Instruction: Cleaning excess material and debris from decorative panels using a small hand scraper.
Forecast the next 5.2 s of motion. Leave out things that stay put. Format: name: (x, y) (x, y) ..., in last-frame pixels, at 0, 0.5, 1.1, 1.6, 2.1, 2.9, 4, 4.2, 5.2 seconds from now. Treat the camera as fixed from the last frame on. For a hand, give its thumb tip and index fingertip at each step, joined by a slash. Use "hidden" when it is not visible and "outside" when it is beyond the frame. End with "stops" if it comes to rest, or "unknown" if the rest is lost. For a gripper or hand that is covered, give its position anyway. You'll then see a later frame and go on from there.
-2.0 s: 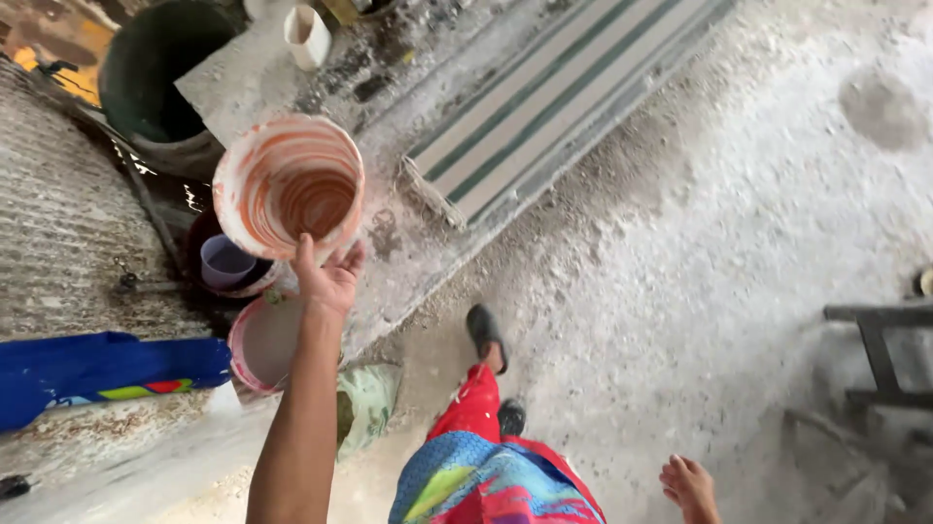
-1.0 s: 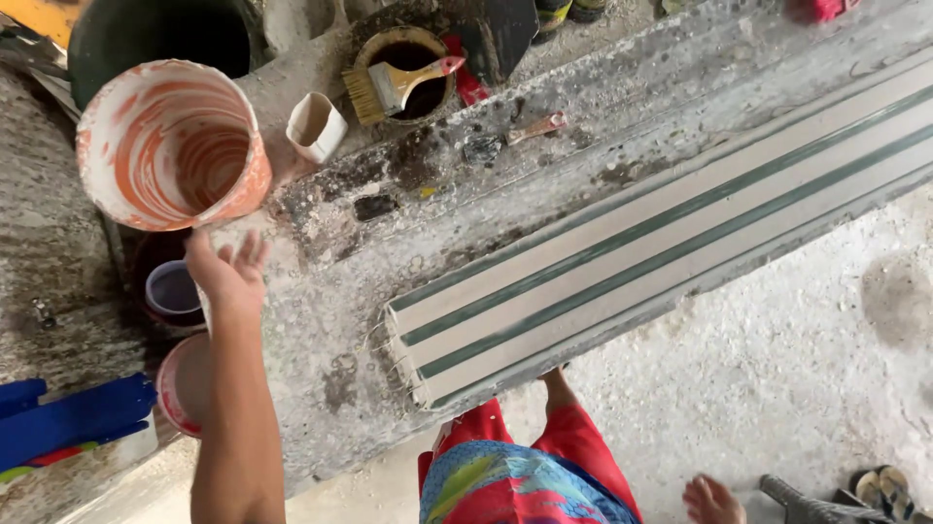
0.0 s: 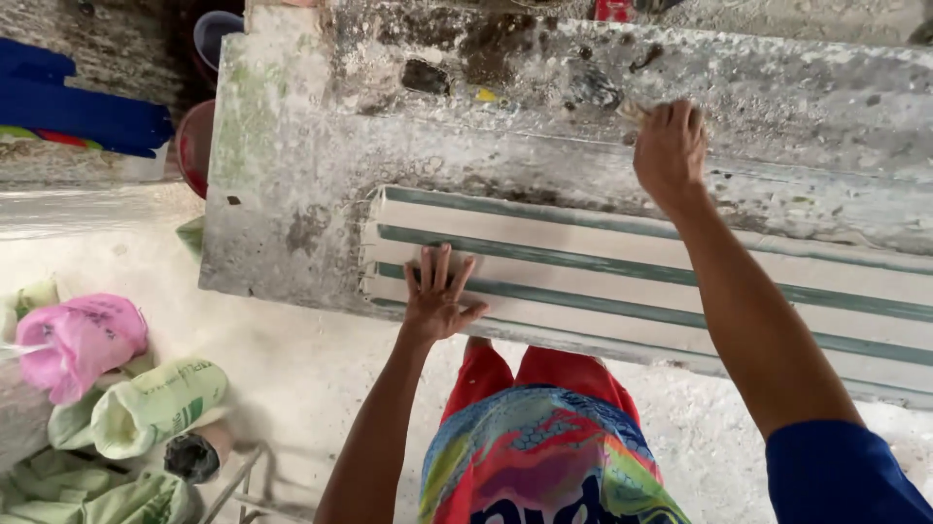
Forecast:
small metal hand scraper: (627, 106) (591, 367) (450, 327) (439, 345) (518, 373) (476, 344) (528, 374) (639, 372) (475, 346)
left hand: (487, 309)/(470, 258) (469, 296)/(462, 258) (434, 287)/(440, 254) (258, 330)/(282, 312) (317, 319)/(321, 298) (312, 313)/(308, 288) (475, 315)/(486, 273) (500, 333)/(501, 276) (508, 326)/(508, 262)
right hand: (651, 121)/(656, 114) (600, 385)/(595, 371) (450, 346)/(456, 339) (425, 358)/(430, 349) (503, 379)/(498, 380) (471, 379)/(469, 374) (511, 391)/(532, 377) (630, 389)/(645, 380) (480, 378)/(490, 363)

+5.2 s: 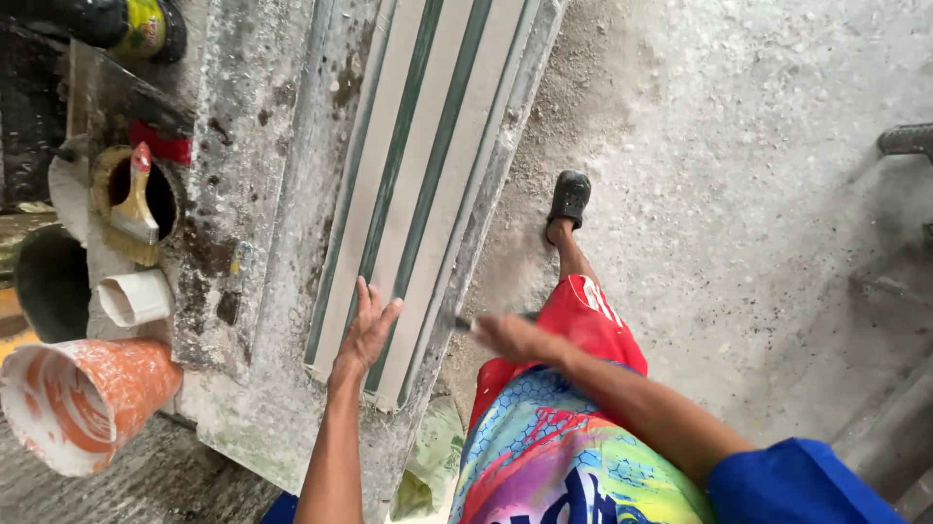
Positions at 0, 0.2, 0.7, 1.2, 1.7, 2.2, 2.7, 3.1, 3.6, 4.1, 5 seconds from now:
small metal hand scraper: (471, 326) (475, 322) (480, 251) (518, 117) (546, 31) (517, 100) outside (551, 65) outside outside outside
left hand: (399, 306)/(359, 286) (396, 303)/(359, 284) (394, 305)/(355, 288) (403, 309)/(364, 290) (440, 116)/(392, 89) (455, 29)/outside (456, 24)/outside (456, 28)/outside outside outside outside
right hand: (484, 336)/(483, 318) (491, 331)/(479, 314) (480, 273)/(479, 255) (508, 134)/(509, 117) (537, 49)/(535, 44) (518, 103)/(519, 101) (591, 17)/(584, 30) (554, 81)/(544, 76) outside outside outside

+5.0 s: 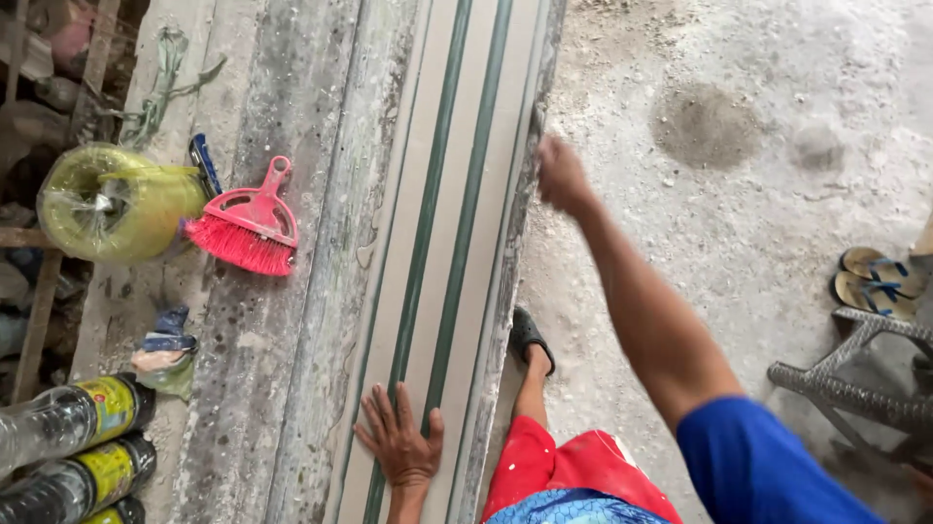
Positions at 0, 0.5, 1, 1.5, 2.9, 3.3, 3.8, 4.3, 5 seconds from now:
small metal hand scraper: (541, 134) (539, 205) (563, 270) (561, 163) outside outside outside outside outside
left hand: (437, 411)/(400, 381) (438, 407)/(400, 378) (467, 265)/(421, 252) (481, 194)/(433, 199) (505, 17)/(444, 14) outside outside outside outside
right hand: (543, 143)/(534, 160) (551, 228)/(544, 224) (575, 281)/(558, 268) (573, 189)/(558, 172) outside outside outside outside outside

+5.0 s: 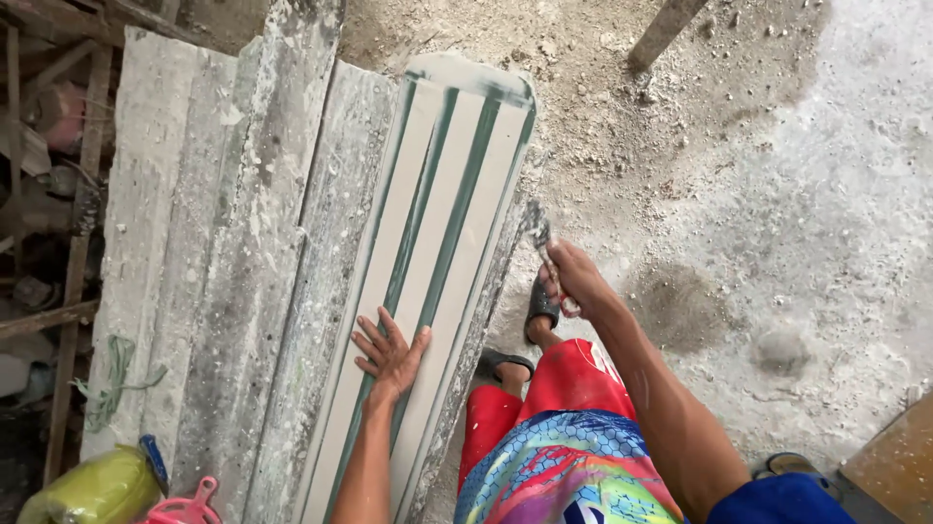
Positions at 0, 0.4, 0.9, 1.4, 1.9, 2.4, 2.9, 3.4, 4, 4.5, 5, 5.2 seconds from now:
small metal hand scraper: (542, 243) (544, 242) (560, 150) (552, 215) (573, 127) (633, 118) (544, 165) (557, 143) (602, 136) (594, 147) (549, 145) (587, 132)
right hand: (553, 241)/(546, 251) (553, 233)/(544, 245) (571, 151)/(558, 168) (564, 217)/(558, 226) (583, 130)/(566, 143) (622, 137)/(613, 152) (558, 184)/(552, 181) (567, 141)/(566, 126) (603, 151)/(608, 144) (593, 154)/(581, 147) (565, 155)/(555, 148) (578, 160)/(582, 154)

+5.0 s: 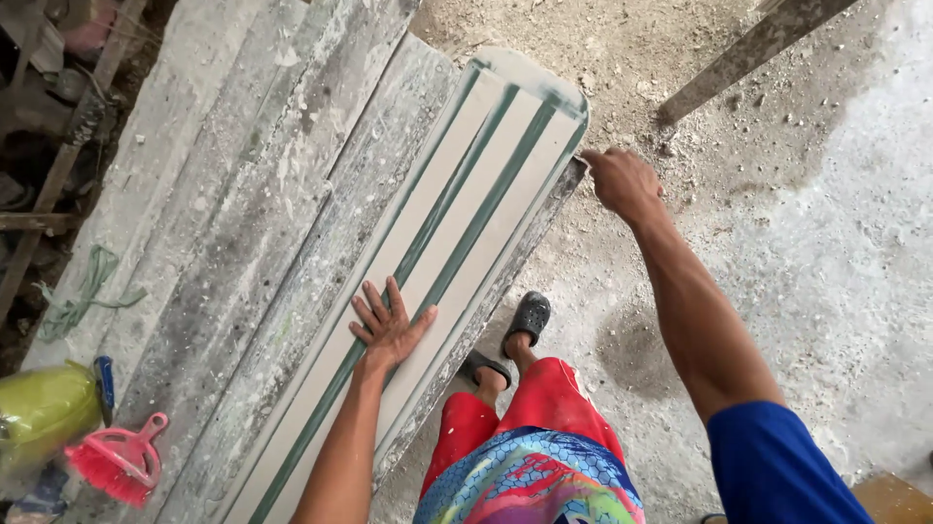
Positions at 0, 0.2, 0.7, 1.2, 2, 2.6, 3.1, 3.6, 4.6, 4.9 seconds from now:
small metal hand scraper: (586, 162) (626, 156) (482, 324) (594, 144) (588, 89) (504, 39) (437, 79) outside (580, 120) (505, 68)
left hand: (435, 308)/(389, 284) (432, 310)/(388, 286) (421, 310)/(387, 284) (424, 299)/(376, 278) (463, 142)/(414, 145) (461, 144)/(405, 145) (454, 150)/(404, 156) (443, 155)/(393, 166) (453, 153)/(405, 156) (454, 152)/(406, 156)
right hand: (600, 173)/(590, 166) (612, 180)/(616, 176) (479, 336)/(487, 315) (592, 155)/(586, 146) (596, 95)/(586, 93) (519, 33)/(510, 47) (456, 54)/(460, 53) outside (589, 140)/(575, 125) (526, 85)/(514, 76)

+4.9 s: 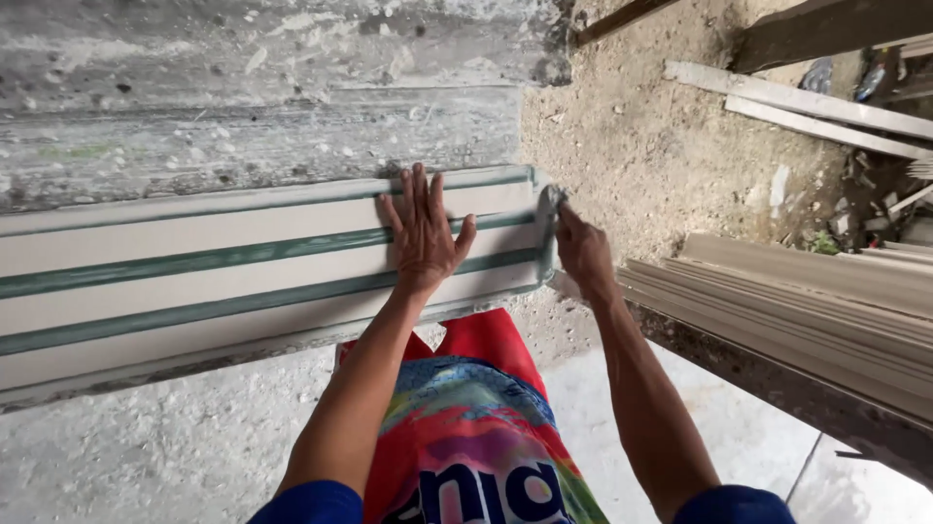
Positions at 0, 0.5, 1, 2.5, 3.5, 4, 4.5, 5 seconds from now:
small metal hand scraper: (558, 207) (547, 215) (552, 208) (556, 282) (550, 276) (561, 264) (572, 248) (561, 203)
right hand: (558, 235)/(555, 215) (540, 250)/(541, 226) (541, 241)/(540, 216) (544, 297)/(546, 272) (543, 297)/(546, 272) (554, 281)/(554, 258) (560, 277)/(561, 252) (555, 229)/(550, 208)

